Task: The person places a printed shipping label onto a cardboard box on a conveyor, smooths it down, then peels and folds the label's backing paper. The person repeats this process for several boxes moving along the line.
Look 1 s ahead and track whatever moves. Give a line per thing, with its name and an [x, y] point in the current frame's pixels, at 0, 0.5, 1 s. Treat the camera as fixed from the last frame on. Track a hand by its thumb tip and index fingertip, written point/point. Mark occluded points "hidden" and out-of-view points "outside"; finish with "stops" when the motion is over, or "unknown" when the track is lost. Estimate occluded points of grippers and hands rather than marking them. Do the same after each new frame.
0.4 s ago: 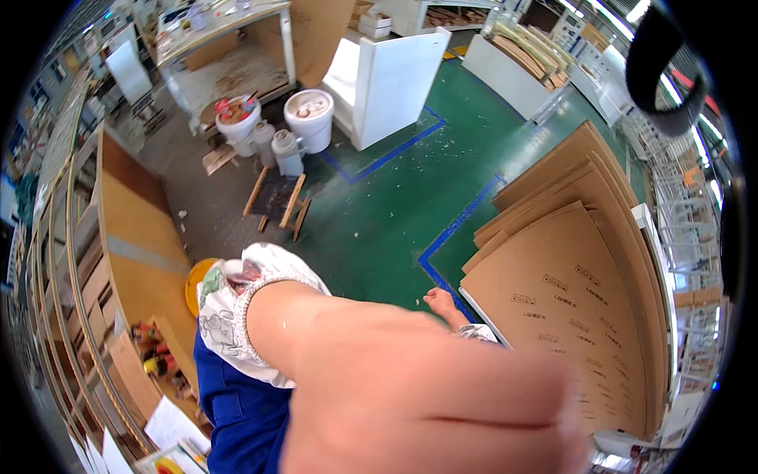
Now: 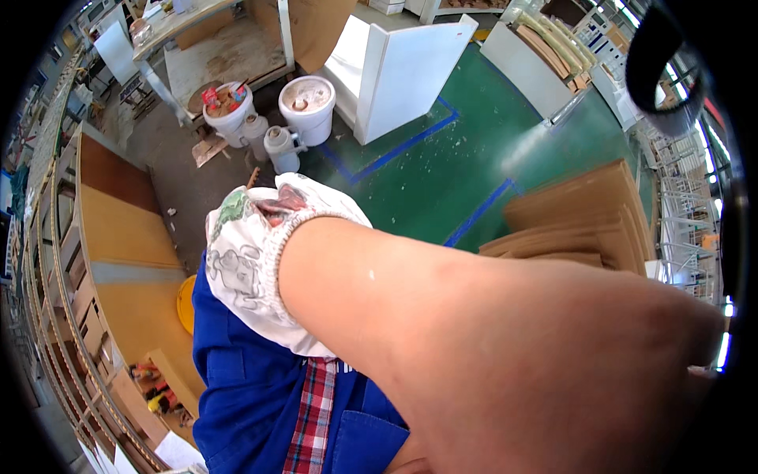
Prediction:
left hand: [562, 409]/[570, 387] [490, 28]/[501, 37] outside
right hand: [389, 287]/[391, 279] [419, 210]/[420, 210] [350, 90]/[349, 88]

